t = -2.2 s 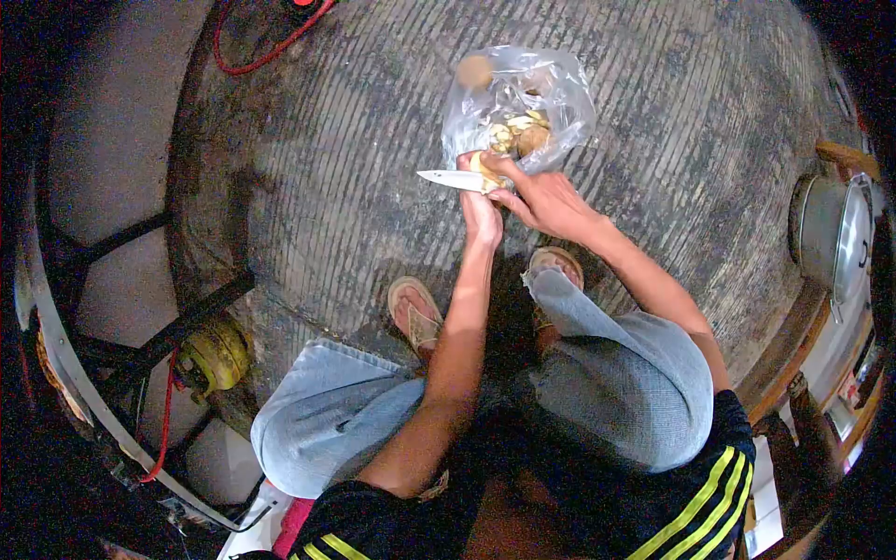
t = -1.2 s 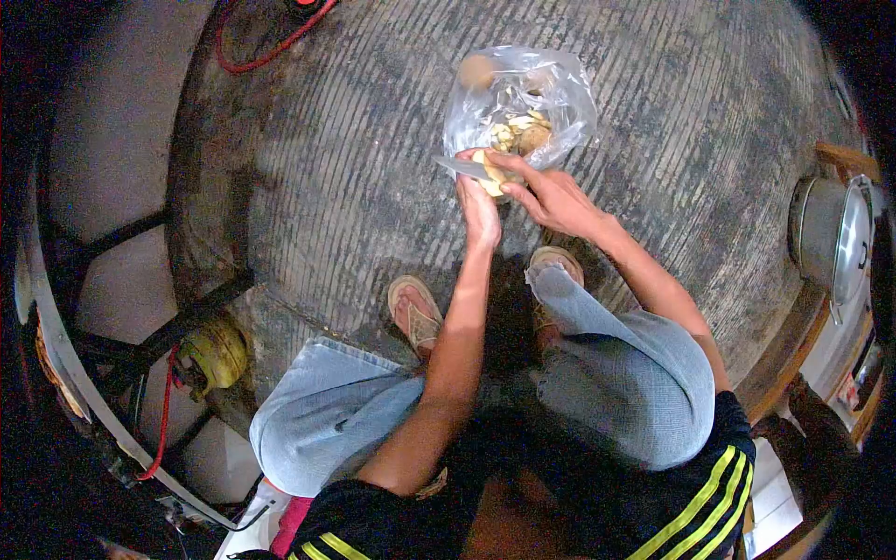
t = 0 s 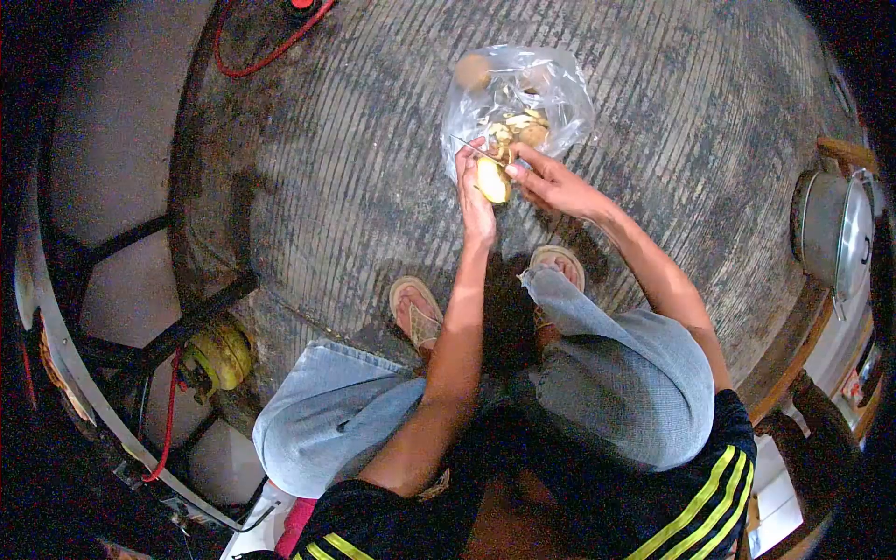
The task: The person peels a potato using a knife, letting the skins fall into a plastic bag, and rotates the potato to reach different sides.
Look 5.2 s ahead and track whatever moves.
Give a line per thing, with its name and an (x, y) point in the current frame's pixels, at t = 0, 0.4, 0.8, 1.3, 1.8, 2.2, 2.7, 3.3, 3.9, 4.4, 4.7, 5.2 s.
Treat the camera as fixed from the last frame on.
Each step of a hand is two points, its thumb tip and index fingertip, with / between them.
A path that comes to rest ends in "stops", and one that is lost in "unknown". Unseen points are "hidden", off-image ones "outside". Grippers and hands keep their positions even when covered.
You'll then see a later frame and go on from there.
partly peeled potato: (493, 179) (495, 181) (483, 172) (477, 171) (481, 172) (487, 176) (475, 170) stops
small kitchen knife: (490, 157) (493, 151) (465, 179) (468, 185) (466, 176) (484, 154) (471, 179) (471, 176) (476, 178) (476, 170) (481, 150) (515, 146)
left hand: (464, 160)/(481, 143) (470, 161)/(485, 144) (448, 155)/(490, 151) (438, 158)/(482, 154) (438, 158)/(481, 153) (441, 164)/(479, 149) (427, 164)/(477, 150) (438, 163)/(478, 153) (434, 168)/(481, 158) (437, 170)/(480, 157) (434, 161)/(478, 151) (441, 152)/(472, 150)
right hand: (509, 169)/(500, 166) (513, 160)/(504, 164) (496, 195)/(488, 161) (501, 203)/(487, 157) (495, 196)/(489, 155) (503, 172)/(500, 155) (501, 197)/(489, 156) (499, 194)/(490, 160) (502, 195)/(491, 163) (498, 189)/(486, 158) (509, 169)/(495, 165) (525, 155)/(523, 162)

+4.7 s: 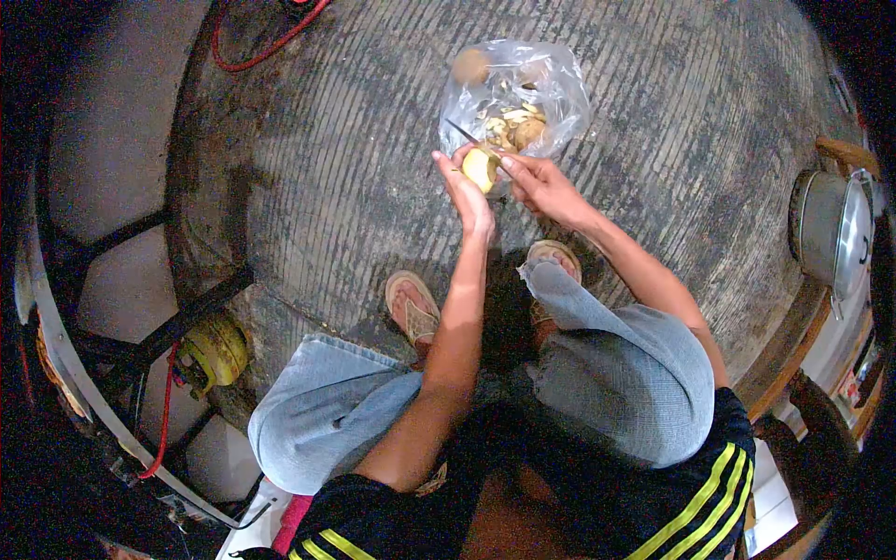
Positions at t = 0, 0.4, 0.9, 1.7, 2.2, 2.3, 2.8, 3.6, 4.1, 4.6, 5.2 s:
partly peeled potato: (479, 169) (477, 165) (478, 167) (477, 168) (482, 170) (483, 170) (484, 169) (480, 166) (487, 168) (487, 171) (492, 155)
small kitchen knife: (479, 144) (513, 140) (479, 168) (478, 170) (479, 167) (480, 166) (489, 146) (472, 165) (470, 163) stops
left hand: (432, 155)/(476, 145) (438, 146)/(470, 144) (441, 147)/(473, 144) (439, 148)/(473, 148) (450, 150)/(478, 149) (452, 153)/(478, 150) (450, 152)/(478, 152) (458, 150)/(483, 141) (467, 154)/(487, 143) (466, 156)/(487, 145) (464, 140)/(499, 136)
right hand: (507, 163)/(493, 159) (523, 149)/(521, 157) (505, 184)/(498, 150) (501, 186)/(492, 153) (505, 184)/(493, 151) (503, 182)/(494, 154) (509, 160)/(495, 153) (503, 186)/(492, 149) stops

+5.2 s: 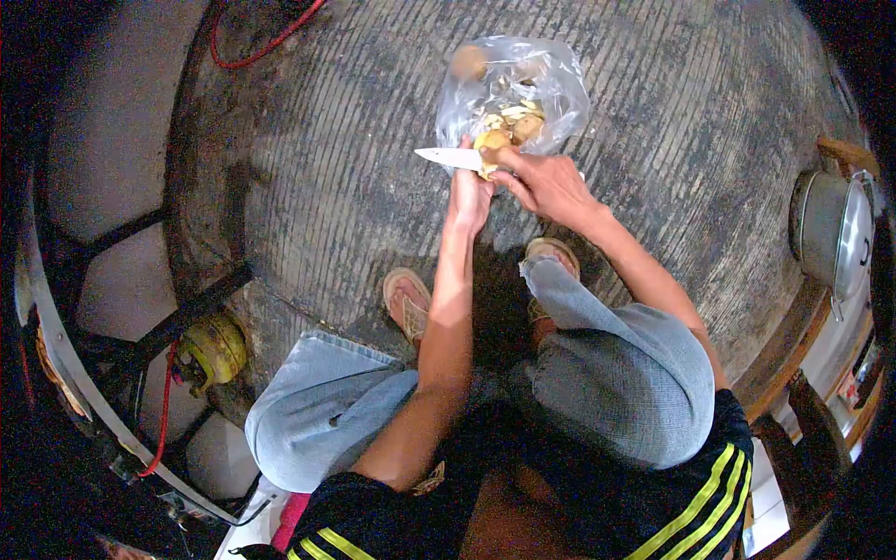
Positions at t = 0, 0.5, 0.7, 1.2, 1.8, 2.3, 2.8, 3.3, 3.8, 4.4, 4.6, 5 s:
partly peeled potato: (491, 153) (485, 154) (487, 158) (484, 158) (483, 166) (472, 164) (467, 153) (468, 154) (482, 157) (482, 161) stops
small kitchen knife: (463, 160) (463, 157) (463, 154) (466, 158) (472, 146) (507, 131) (466, 168) (465, 168) (463, 164) (464, 161) (466, 157) (470, 154)
left hand: (462, 137)/(498, 133) (457, 139)/(490, 131) (462, 142)/(490, 133) (456, 143)/(483, 133) (460, 149)/(486, 134) (438, 146)/(479, 135) (428, 145)/(469, 131) (435, 143)/(473, 131) (450, 145)/(485, 137) (452, 145)/(486, 138) (454, 144)/(487, 138) (459, 147)/(489, 140)
right hand: (498, 179)/(493, 151) (497, 179)/(492, 144) (497, 176)/(493, 144) (503, 177)/(493, 133) (499, 166)/(495, 143) (526, 130)/(508, 150) (494, 188)/(480, 148) (495, 185)/(480, 149) (491, 181)/(488, 144) (494, 180)/(493, 152) stops

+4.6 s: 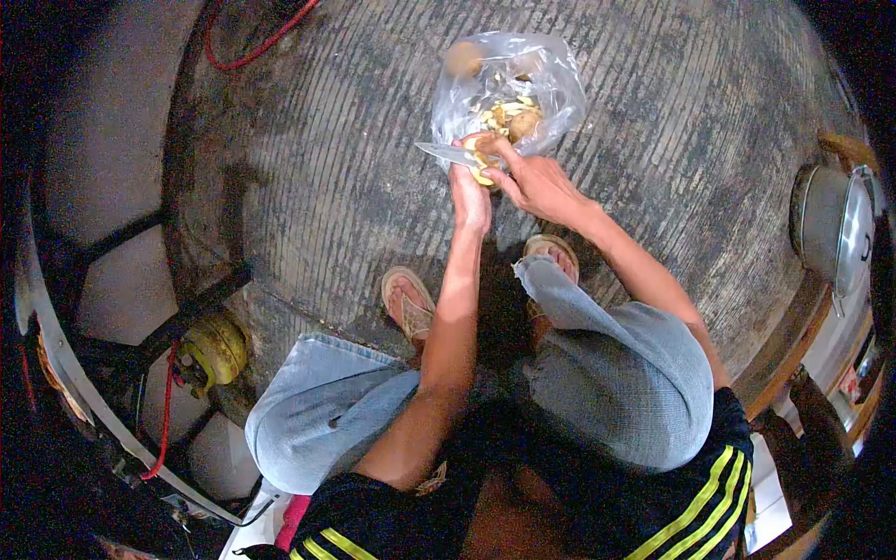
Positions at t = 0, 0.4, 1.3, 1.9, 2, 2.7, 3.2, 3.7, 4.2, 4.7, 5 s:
partly peeled potato: (483, 161) (484, 164) (485, 165) (470, 162) (470, 162) (472, 163) (470, 164) (472, 164) (486, 168) (460, 179) (444, 186)
small kitchen knife: (462, 155) (466, 153) (474, 139) (463, 169) (462, 169) (461, 163) (460, 155) (472, 159) (480, 135) (502, 175) (496, 174)
left hand: (450, 143)/(484, 135) (455, 145)/(485, 138) (453, 146)/(484, 135) (430, 147)/(473, 137) (430, 147)/(473, 138) (435, 149)/(472, 138) (443, 151)/(471, 135) (441, 150)/(461, 126) (456, 149)/(477, 135) (442, 152)/(474, 155) (427, 163)/(460, 163)
right hand: (491, 175)/(491, 149) (495, 172)/(491, 144) (501, 158)/(491, 135) (492, 186)/(481, 142) (493, 186)/(480, 142) (493, 183)/(481, 141) (491, 176)/(484, 147) (497, 175)/(481, 141) (500, 152)/(490, 130) (518, 201)/(520, 165) (515, 197)/(517, 160)

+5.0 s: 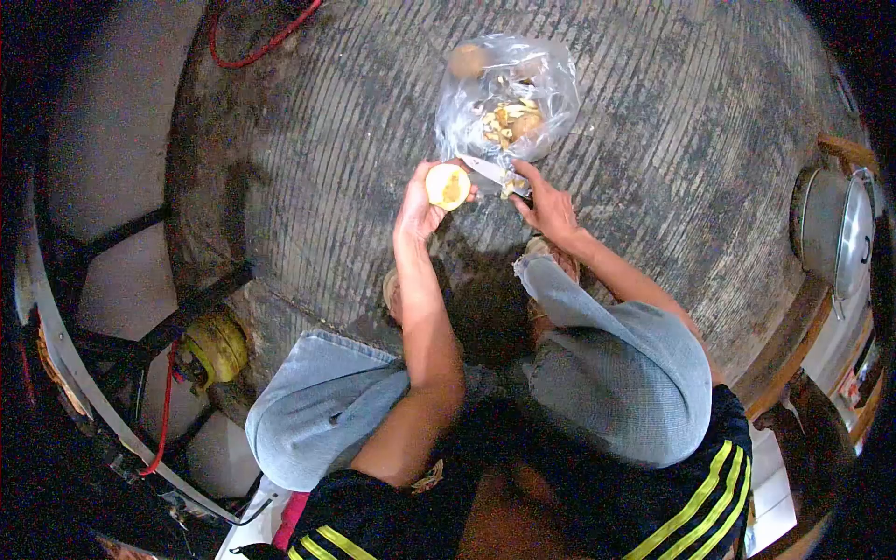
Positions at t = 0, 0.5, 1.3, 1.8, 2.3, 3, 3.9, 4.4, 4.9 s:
partly peeled potato: (447, 186) (447, 184) (454, 163) (458, 159) (461, 161) (470, 163) stops
small kitchen knife: (498, 175) (503, 190) (510, 126) (461, 175) (464, 178) (464, 171) (467, 158) (470, 157) (473, 164)
left hand: (431, 163)/(463, 164) (431, 164)/(462, 162) (433, 146)/(470, 140) (429, 142)/(467, 140) (433, 142)/(464, 144) (441, 142)/(468, 141) (444, 146)/(471, 144) (448, 148)/(471, 145) (438, 145)/(467, 142)
right hand: (517, 199)/(520, 161) (515, 205)/(517, 167) (507, 137)/(517, 93) (492, 195)/(476, 160) (493, 197)/(476, 161) (489, 191)/(488, 158) (493, 177)/(488, 150) (494, 175)/(487, 153) (499, 180)/(490, 141)

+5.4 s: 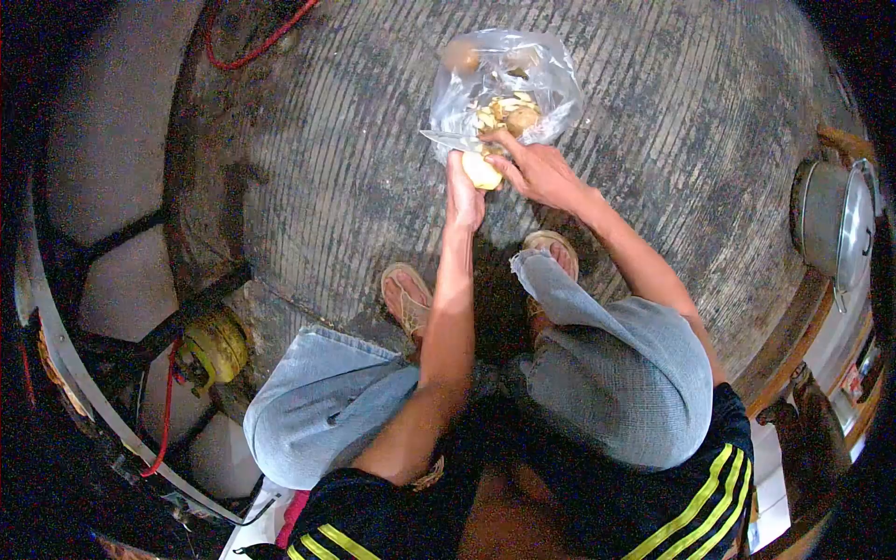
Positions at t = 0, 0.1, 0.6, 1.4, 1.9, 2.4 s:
partly peeled potato: (482, 168) (475, 164) (472, 166) (453, 153) (470, 167) (452, 158)
small kitchen knife: (466, 144) (464, 152) (465, 156) (464, 168) (464, 147) (469, 164)
left hand: (454, 144)/(481, 140) (446, 142)/(475, 141) (443, 141)/(471, 146) (423, 140)/(453, 133) (443, 142)/(474, 140) (420, 143)/(451, 138)
right hand: (492, 165)/(485, 133) (493, 168)/(486, 136) (495, 171)/(485, 144) (494, 182)/(481, 145) (491, 166)/(484, 139) (492, 192)/(487, 139)

